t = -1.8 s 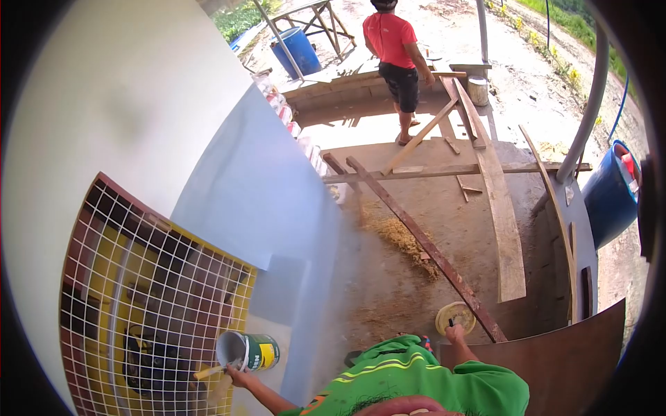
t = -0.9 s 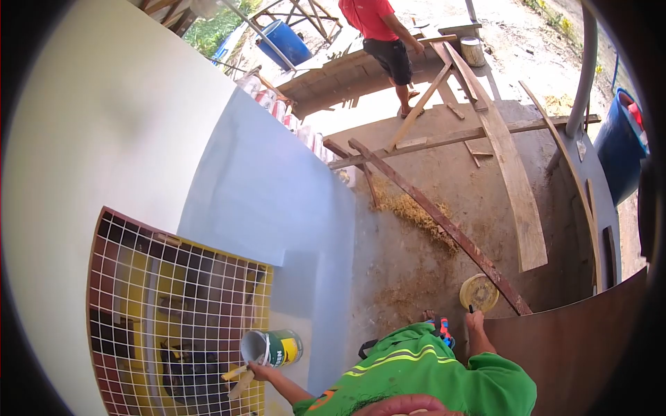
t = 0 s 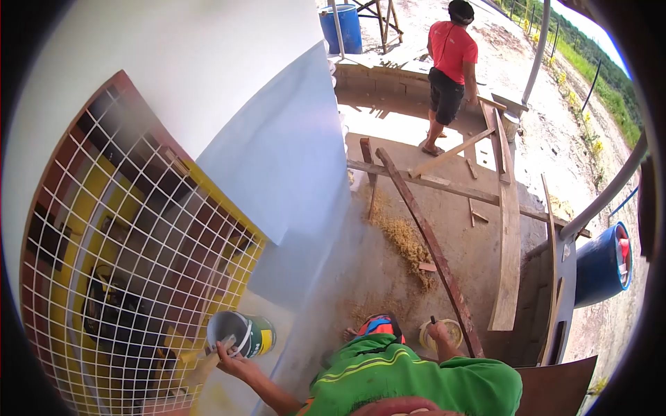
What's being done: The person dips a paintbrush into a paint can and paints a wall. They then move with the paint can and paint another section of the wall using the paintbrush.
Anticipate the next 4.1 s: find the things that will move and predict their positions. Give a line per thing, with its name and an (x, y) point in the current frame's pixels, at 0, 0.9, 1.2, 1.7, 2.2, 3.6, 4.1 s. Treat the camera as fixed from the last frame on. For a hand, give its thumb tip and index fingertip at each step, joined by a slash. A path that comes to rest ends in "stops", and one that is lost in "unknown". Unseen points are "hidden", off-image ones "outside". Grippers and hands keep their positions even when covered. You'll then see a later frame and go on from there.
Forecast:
green and yellow paint can: (241, 336) (243, 381) outside outside outside hidden hidden
wide yellow paintbrush with black tip: (433, 321) (433, 289) (430, 280) (389, 313) (348, 351) outside hidden
wooden stirring stick: (206, 365) outside outside outside hidden hidden hidden
left hand: (218, 344)/(212, 345) (188, 406)/(185, 403) outside outside unknown
right hand: (429, 327)/(432, 329) (418, 286)/(421, 288) (411, 276)/(413, 276) (374, 320)/(376, 319) (350, 357)/(353, 355) outside outside

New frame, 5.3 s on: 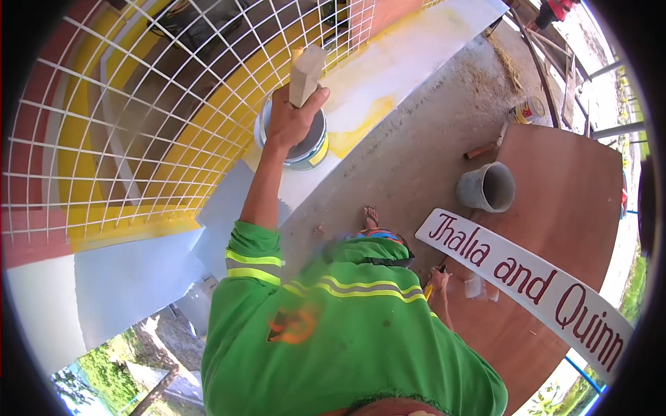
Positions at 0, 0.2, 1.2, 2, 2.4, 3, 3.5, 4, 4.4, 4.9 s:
wide yellow paintbrush with black tip: (432, 286) (429, 284) (424, 274) (443, 271) (437, 222) (388, 133) (294, 114) (272, 127) (271, 134) (282, 131)
wooden stirring stick: (305, 78) (243, 72) (254, 89) (333, 69) stops
left hand: (320, 88)/(316, 93) (282, 64)/(280, 72) (261, 69)/(262, 75) (282, 100)/(288, 96) (261, 175)/(256, 175) (243, 202)/(247, 201) (250, 153)/(251, 137) (248, 229)/(245, 224) (282, 297)/(286, 300) (297, 311)/(297, 312)
right hand: (433, 269)/(432, 268) (431, 265)/(430, 265) (425, 259)/(426, 259) (440, 266)/(444, 271) (450, 219)/(440, 222) (424, 143)/(420, 135) (295, 101)/(305, 98) (262, 121)/(283, 116) (258, 129)/(277, 120) (299, 133)/(297, 122)

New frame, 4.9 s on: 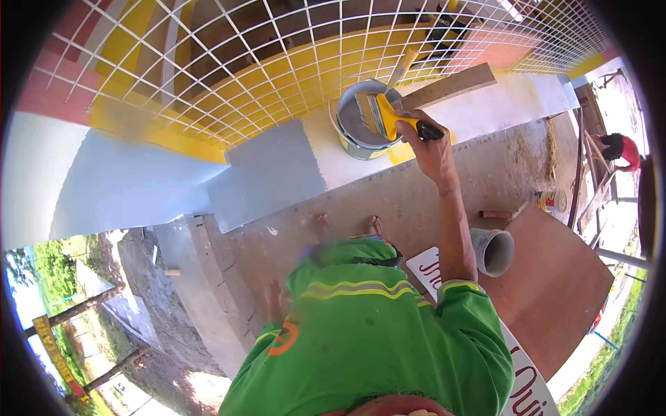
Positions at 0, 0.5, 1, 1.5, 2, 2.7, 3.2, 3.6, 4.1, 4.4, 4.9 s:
wide yellow paintbrush with black tip: (389, 118) (400, 139) (407, 148) (412, 157) (247, 257) (109, 227) (89, 223) (96, 205) (91, 216) (104, 190) (89, 200)
left hand: (279, 285)/(278, 286) (264, 261)/(266, 263) (283, 302)/(284, 305) (263, 309)/(266, 309) (210, 296)/(216, 296) (198, 293)/(203, 292) (173, 278)/(180, 278) (180, 270)/(186, 270) (181, 277)/(187, 276) (180, 275)/(186, 273) (192, 280)/(198, 280)
right hand: (405, 128)/(405, 118) (414, 161)/(413, 147) (420, 168)/(420, 154) (434, 179)/(419, 169) (283, 299)/(265, 281) (130, 263)/(124, 235) (104, 241)/(97, 233) (110, 222)/(104, 210) (108, 232)/(97, 224) (119, 210)/(110, 199) (103, 214)/(94, 205)

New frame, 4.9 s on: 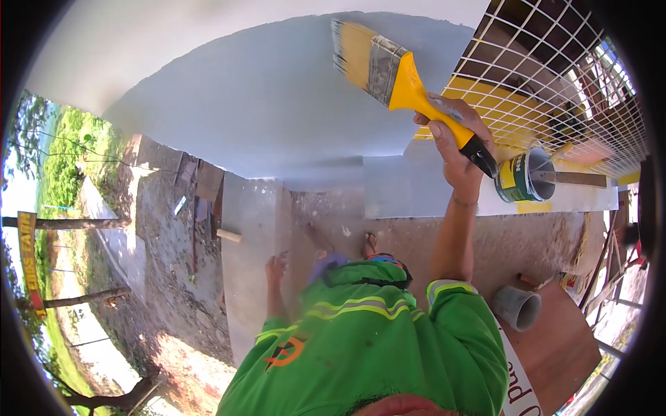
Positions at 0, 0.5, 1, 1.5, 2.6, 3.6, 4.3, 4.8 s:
wide yellow paintbrush with black tip: (402, 83) (416, 73) (422, 73) (431, 74) (458, 83) (483, 88) (496, 92) (510, 99)
left hand: (278, 256)/(283, 258) (287, 266)/(293, 268) (292, 265)/(295, 265) (289, 263)/(295, 264) (291, 262)/(296, 263) (290, 258)/(295, 261) stops
right hand: (425, 124)/(435, 101) (437, 114)/(444, 92) (442, 114)/(451, 93) (449, 116)/(462, 99) (474, 122)/(483, 106) (496, 128)/(506, 111) (508, 130)/(517, 116) (519, 139)/(529, 126)

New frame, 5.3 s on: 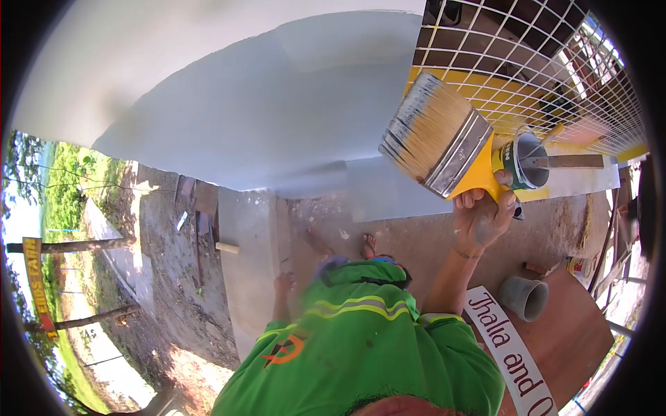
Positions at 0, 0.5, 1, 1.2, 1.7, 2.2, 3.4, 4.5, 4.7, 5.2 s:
wide yellow paintbrush with black tip: (463, 158) (369, 85) (382, 62) (394, 61) (415, 62) (431, 65) (480, 142) (334, 78) (335, 77) (340, 75)
left hand: (288, 272)/(293, 273) (287, 284)/(290, 283) (287, 285)/(289, 284) (293, 286)/(289, 281) (294, 285)/(290, 279) (287, 280)/(291, 280) (287, 272)/(290, 271) (284, 281)/(290, 282) stops
right hand: (515, 196)/(500, 173) (424, 105)/(401, 89) (433, 77)/(411, 69) (444, 80)/(424, 71) (464, 86)/(443, 73) (478, 89)/(459, 78) (530, 180)/(515, 147) (362, 111)/(362, 89) (363, 112)/(365, 90) (365, 112)/(368, 91)

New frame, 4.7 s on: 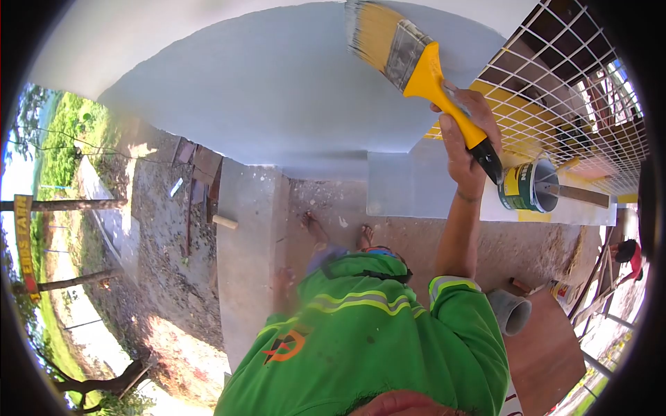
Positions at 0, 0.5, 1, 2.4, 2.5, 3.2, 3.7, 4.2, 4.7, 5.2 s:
wide yellow paintbrush with black tip: (421, 73) (427, 72) (445, 78) (489, 95) (491, 96) (506, 104) (515, 108) (522, 111) (527, 114) (529, 115)
right hand: (441, 116)/(451, 96) (443, 117)/(452, 97) (457, 122)/(469, 109) (498, 137)/(509, 122) (500, 137)/(511, 121) (517, 146)/(525, 125) (519, 147)/(532, 134) (526, 150)/(537, 134) (531, 152)/(542, 140) (533, 154)/(542, 143)

